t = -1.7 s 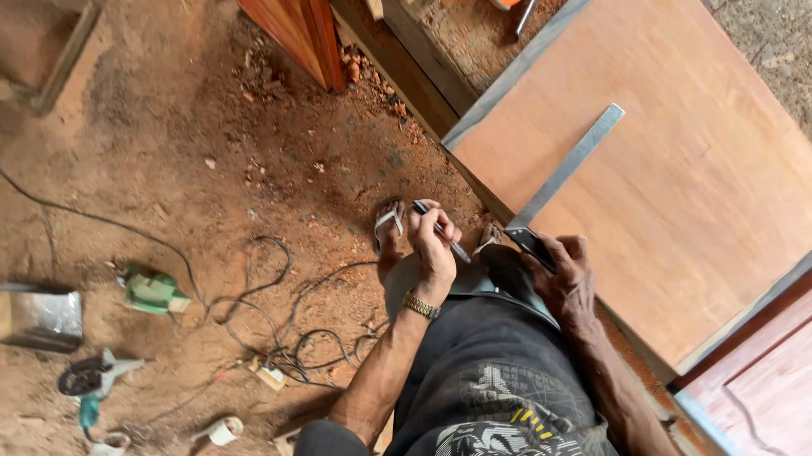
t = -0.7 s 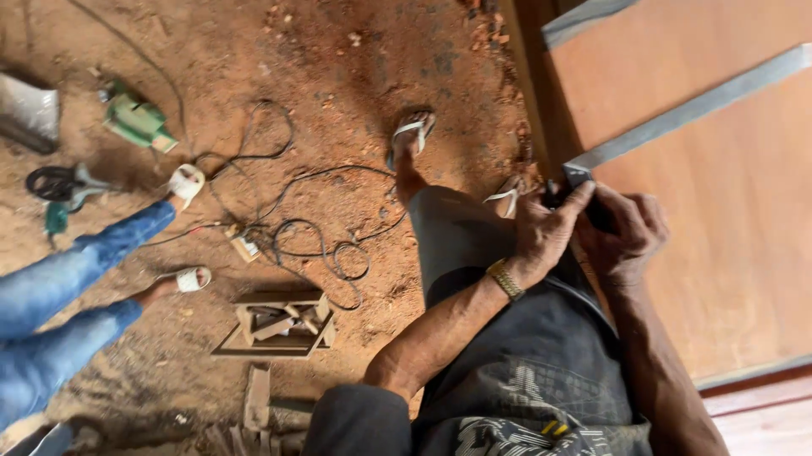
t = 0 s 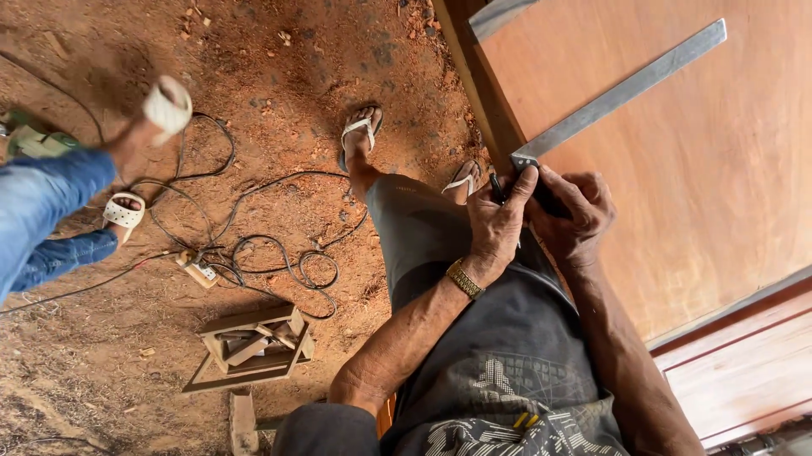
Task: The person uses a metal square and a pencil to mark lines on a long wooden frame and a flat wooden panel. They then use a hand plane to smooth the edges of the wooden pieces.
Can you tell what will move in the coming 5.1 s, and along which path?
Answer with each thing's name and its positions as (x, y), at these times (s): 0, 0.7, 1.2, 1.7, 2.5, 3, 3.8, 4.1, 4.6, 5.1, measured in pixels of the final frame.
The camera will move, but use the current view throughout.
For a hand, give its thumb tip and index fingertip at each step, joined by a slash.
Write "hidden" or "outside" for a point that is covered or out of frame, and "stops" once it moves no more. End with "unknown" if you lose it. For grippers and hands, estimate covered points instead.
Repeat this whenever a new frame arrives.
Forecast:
metal try square with black handle: (606, 104) (614, 109) (625, 124) (640, 112) (634, 110) (625, 116) (620, 85) (620, 83) (617, 92) (619, 97)
marking pen: (497, 191) (505, 192) (512, 198) (489, 188) (529, 177) (507, 187) (492, 179) (493, 176) (465, 166) (511, 157)
left hand: (531, 173)/(537, 177) (539, 175)/(541, 184) (547, 183)/(551, 188) (474, 179)/(491, 169) (547, 167)/(539, 162) (551, 190)/(543, 184) (531, 161)/(534, 156) (534, 158)/(537, 151) (497, 158)/(503, 161) (529, 156)/(532, 138)
right hand: (528, 188)/(547, 170) (532, 190)/(554, 170) (539, 192)/(561, 153) (535, 199)/(559, 153) (537, 197)/(554, 160) (542, 210)/(552, 165) (519, 186)/(535, 137) (521, 184)/(538, 136) (518, 187)/(537, 138) (525, 193)/(543, 141)

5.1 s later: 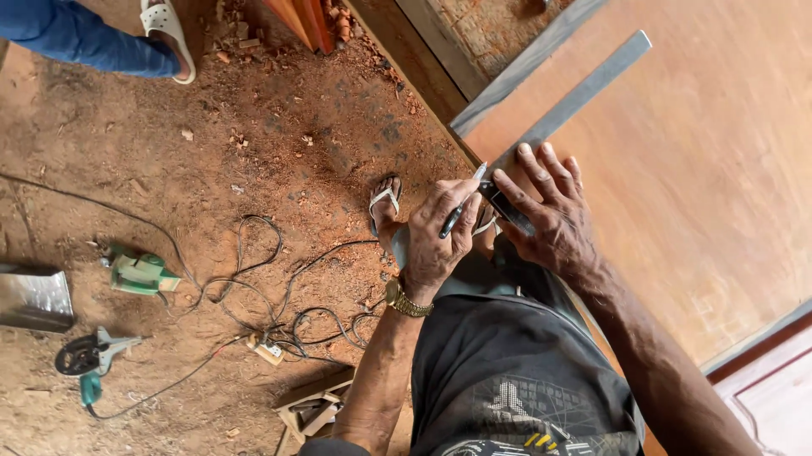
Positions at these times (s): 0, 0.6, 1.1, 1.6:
metal try square with black handle: (558, 114) (552, 130) (586, 182) (588, 202)
marking pen: (462, 203) (472, 194) (489, 232) (529, 196)
left hand: (479, 197)/(476, 180) (490, 191)/(484, 187) (497, 231)/(509, 193) (514, 183)/(572, 158)
right hand: (501, 222)/(499, 173) (510, 230)/(505, 184) (554, 266)/(573, 239) (579, 253)/(575, 230)

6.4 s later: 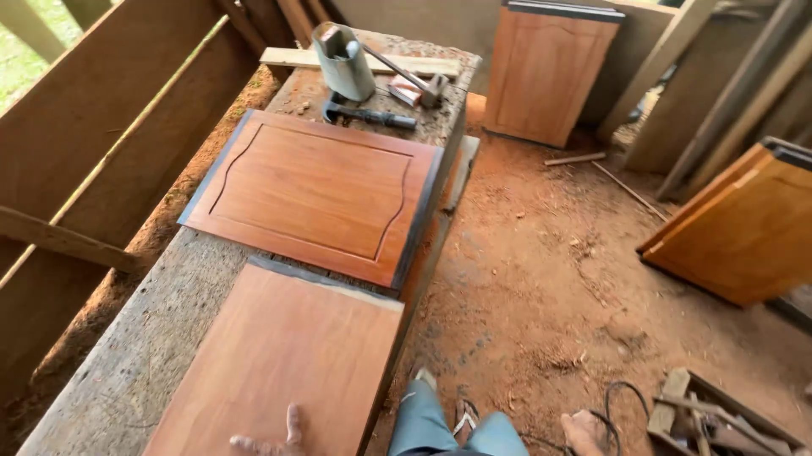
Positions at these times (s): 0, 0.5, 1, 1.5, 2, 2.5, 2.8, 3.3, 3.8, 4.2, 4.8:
wooden marking gauge with long bar: (419, 84) (419, 84) (439, 68) (567, 289) (450, 321) (437, 318) (427, 315) (426, 314) (418, 342) (417, 344) (382, 448)
right hand: (552, 407)/(556, 418) (477, 157)/(464, 139) (455, 96)/(448, 92) (587, 302)/(583, 296) (475, 327)/(462, 318) (434, 313)/(451, 298) (431, 310)/(447, 294) (427, 315)/(443, 298) (411, 347)/(429, 329) (411, 349)/(429, 329) (377, 453)/(398, 432)

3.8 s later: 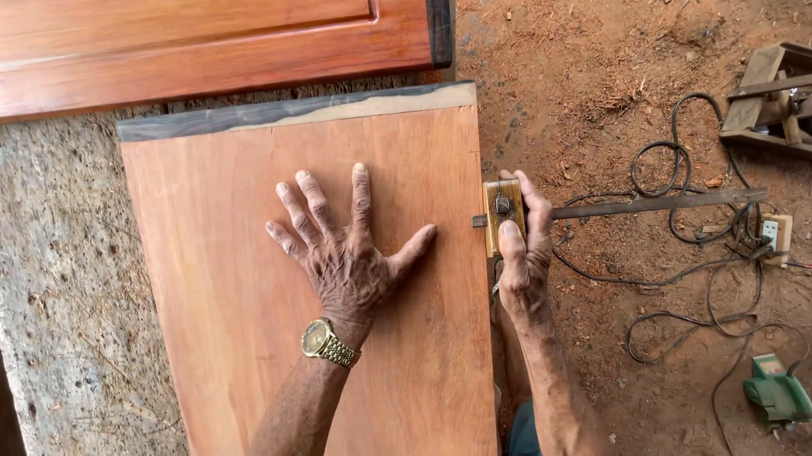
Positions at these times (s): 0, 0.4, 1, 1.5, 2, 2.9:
wooden marking gauge with long bar: (535, 214) (539, 218) (546, 382) (518, 390) (513, 396) (520, 388)
left hand: (430, 230)/(361, 168) (427, 231)/(358, 167) (418, 192)/(365, 150) outside/(403, 395) outside/(400, 394) outside/(400, 382)
right hand: (509, 223)/(518, 175) (513, 227)/(520, 175) (538, 386)/(536, 334) (504, 381)/(509, 330) (496, 384)/(503, 335) (499, 376)/(501, 334)

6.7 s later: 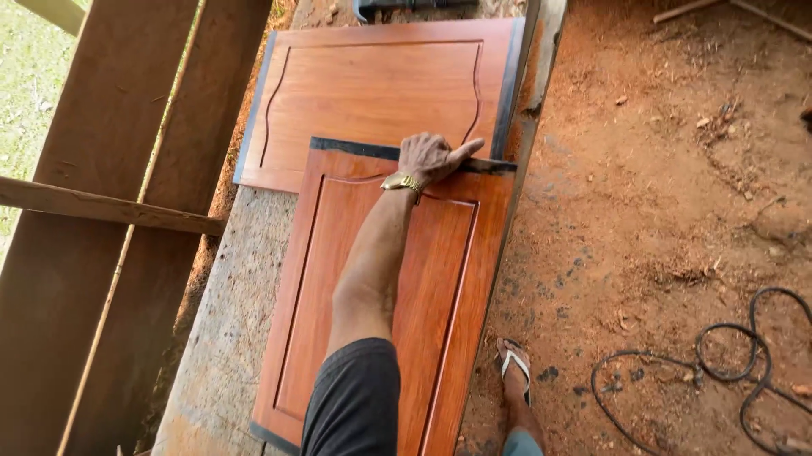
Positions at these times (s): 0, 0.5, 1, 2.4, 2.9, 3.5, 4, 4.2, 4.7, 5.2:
wooden cabinet door panel with dark ends: (381, 304) (385, 312) (372, 329) (378, 321) stops
wooden marking gauge with long bar: hidden hidden (633, 443) (548, 264) (532, 318) (575, 326) outside outside outside (494, 438)
left hand: (477, 141)/(437, 160) (477, 154)/(439, 170) (461, 187)/(427, 207) (445, 286)/(410, 238) (445, 288)/(408, 239) (443, 399)/(431, 317) outside/(442, 441) outside/(438, 430) outside/(435, 418) outside/(434, 416)

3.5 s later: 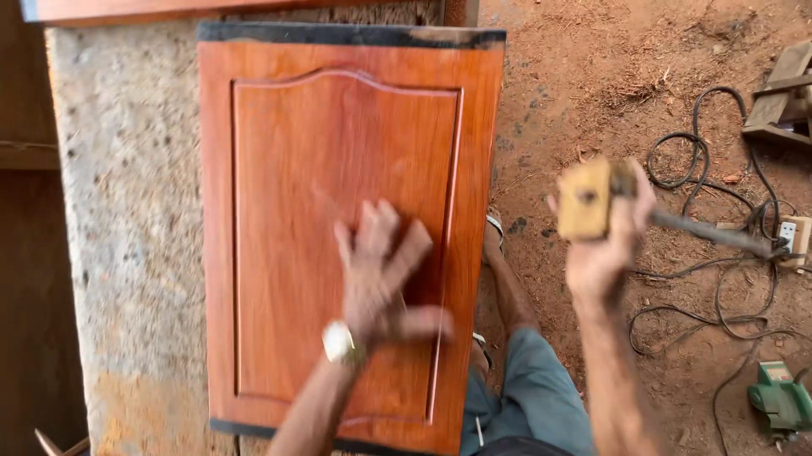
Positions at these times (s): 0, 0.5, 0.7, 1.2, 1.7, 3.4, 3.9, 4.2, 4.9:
wooden marking gauge with long bar: (612, 203) (537, 362) (528, 370) (515, 377) (512, 350) hidden hidden hidden outside
left hand: (452, 325)/(421, 229) (456, 446)/(454, 368) (452, 434)/(447, 358) (451, 419)/(440, 346) (444, 409)/(439, 344) (456, 396)/(424, 352) (359, 333)/(303, 344) (380, 295)/(337, 308) (436, 288)/(464, 258)
right hand: (621, 198)/(622, 159) (532, 368)/(537, 331) (511, 378)/(519, 338) (495, 384)/(506, 346) (492, 354)/(505, 319) unknown

